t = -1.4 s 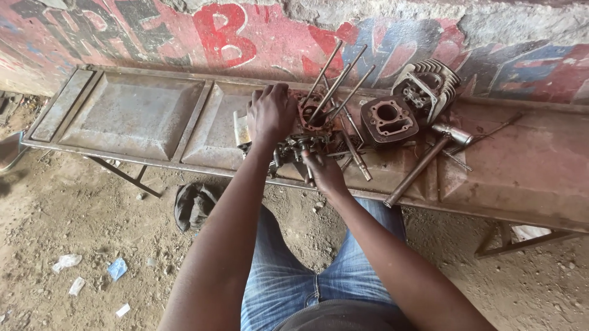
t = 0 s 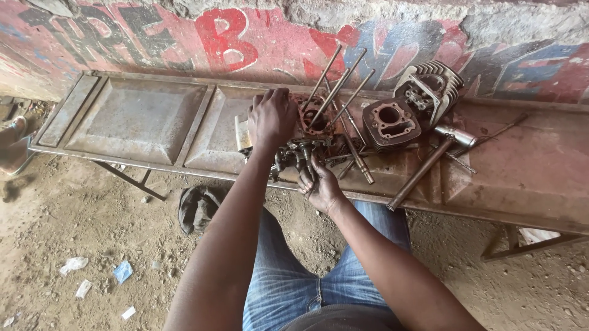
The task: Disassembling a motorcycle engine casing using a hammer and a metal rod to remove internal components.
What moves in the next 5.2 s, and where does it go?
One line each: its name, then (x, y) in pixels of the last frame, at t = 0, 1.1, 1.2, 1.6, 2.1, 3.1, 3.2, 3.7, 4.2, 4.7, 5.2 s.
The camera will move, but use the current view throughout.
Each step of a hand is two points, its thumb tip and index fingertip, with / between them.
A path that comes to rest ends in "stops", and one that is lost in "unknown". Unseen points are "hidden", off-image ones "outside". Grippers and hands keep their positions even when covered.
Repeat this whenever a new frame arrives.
right hand: (312, 154)/(297, 167) (311, 155)/(298, 168) (307, 154)/(304, 169) (314, 155)/(296, 171) (314, 151)/(299, 169) (312, 156)/(297, 167) (314, 158)/(300, 169) (312, 155)/(302, 169) (309, 156)/(301, 172) (322, 106)/(339, 88) (303, 91)/(314, 75)

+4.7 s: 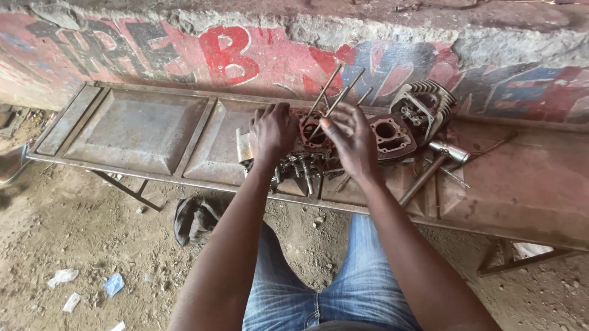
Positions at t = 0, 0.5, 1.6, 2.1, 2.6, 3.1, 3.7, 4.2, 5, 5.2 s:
engine crankcase with long studs: (292, 150) (292, 149) (293, 149) (295, 146) (289, 147) (288, 142) (300, 176) (294, 168) (302, 200) (301, 206)
long metal bench: (331, 164) (331, 164) (330, 163) (332, 161) (324, 159) (328, 166) (337, 191) (338, 190) (341, 204) (352, 212)
left hand: (296, 118)/(289, 111) (296, 117)/(289, 110) (182, 172)/(179, 191) (206, 166)/(223, 186) (211, 174)/(211, 189) (214, 177)/(217, 193) (216, 215)/(223, 229) (219, 209)/(232, 223) (215, 247)/(211, 249) (209, 204)/(178, 199)
right hand: (323, 122)/(338, 105) (304, 107)/(315, 92) (307, 111)/(304, 108) (306, 112)/(303, 107) (303, 111)/(300, 106) (307, 109)/(303, 108) (317, 135)/(313, 137) (313, 136)/(310, 135) (323, 161)/(317, 159) (322, 164)/(318, 159)

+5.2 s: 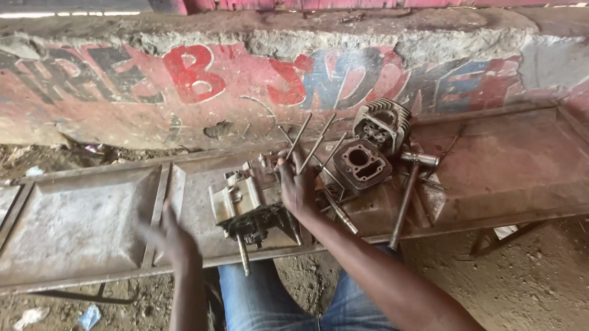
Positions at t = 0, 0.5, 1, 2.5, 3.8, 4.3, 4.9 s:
engine crankcase with long studs: (264, 197) (267, 195) (266, 190) (269, 191) (278, 193) (273, 192) (265, 190)
left hand: (174, 204)/(144, 203) (278, 152)/(273, 152) (312, 174)/(298, 155) (318, 177)/(310, 153) (332, 130)/(328, 132) (303, 155)/(296, 142) (308, 162)/(295, 157)
right hand: (282, 156)/(278, 153) (281, 150)/(296, 129) (353, 118)/(321, 105) (322, 138)/(318, 128) (332, 132)/(318, 139) (334, 187)/(331, 189) (288, 219)/(284, 225)

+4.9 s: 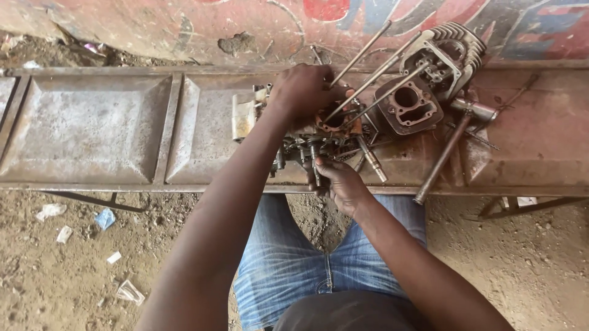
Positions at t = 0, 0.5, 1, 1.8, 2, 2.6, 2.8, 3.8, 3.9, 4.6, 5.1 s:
left hand: (350, 97)/(332, 89) (351, 98)/(332, 90) (348, 101)/(332, 91) (349, 96)/(334, 90) (347, 97)/(334, 90) (344, 105)/(335, 89) (353, 104)/(345, 86) (347, 97)/(338, 87) stops
right hand: (315, 161)/(308, 166) (311, 160)/(310, 165) (308, 166)/(308, 175) (319, 156)/(301, 175) (324, 156)/(300, 174) (319, 159)/(299, 174) (322, 159)/(295, 173) (311, 158)/(303, 173) (317, 157)/(303, 172) (325, 154)/(304, 171) (326, 154)/(302, 165)

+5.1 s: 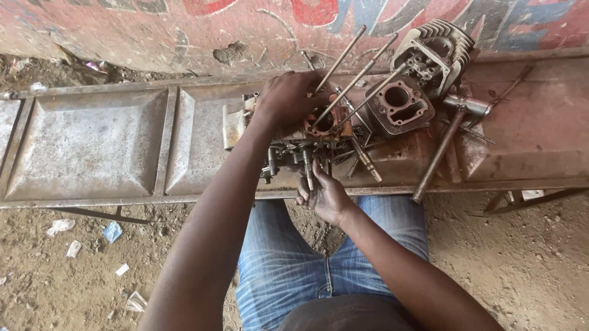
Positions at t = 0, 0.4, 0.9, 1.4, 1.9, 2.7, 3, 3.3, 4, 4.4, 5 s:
long metal rod (T-handle socket wrench): (352, 137) (352, 137) (352, 137) (352, 137) (352, 137) (352, 137) (352, 137) (352, 137) (347, 131) (400, 82) (384, 97)
engine crankcase with long studs: (287, 131) (287, 130) (286, 131) (286, 135) (287, 135) (287, 135) (287, 135) (287, 135) (290, 133) (290, 130) (280, 148)
left hand: (333, 100)/(326, 92) (331, 100)/(324, 92) (331, 101)/(326, 92) (336, 92)/(333, 70) (380, 32)/(373, 45) (378, 18)/(356, 40) (377, 34)/(379, 28) (362, 72)/(356, 73) (344, 78)/(325, 91) (347, 73)/(332, 89) (260, 89)/(298, 59)
right hand: (317, 159)/(295, 171) (314, 160)/(290, 172) (314, 161)/(291, 172) (349, 136)/(341, 118) (394, 58)/(359, 63) (377, 56)/(356, 87) (377, 64)/(357, 86) (429, 97)/(420, 80) (356, 151)/(354, 157) (408, 143)/(399, 146) (400, 203)/(387, 198)

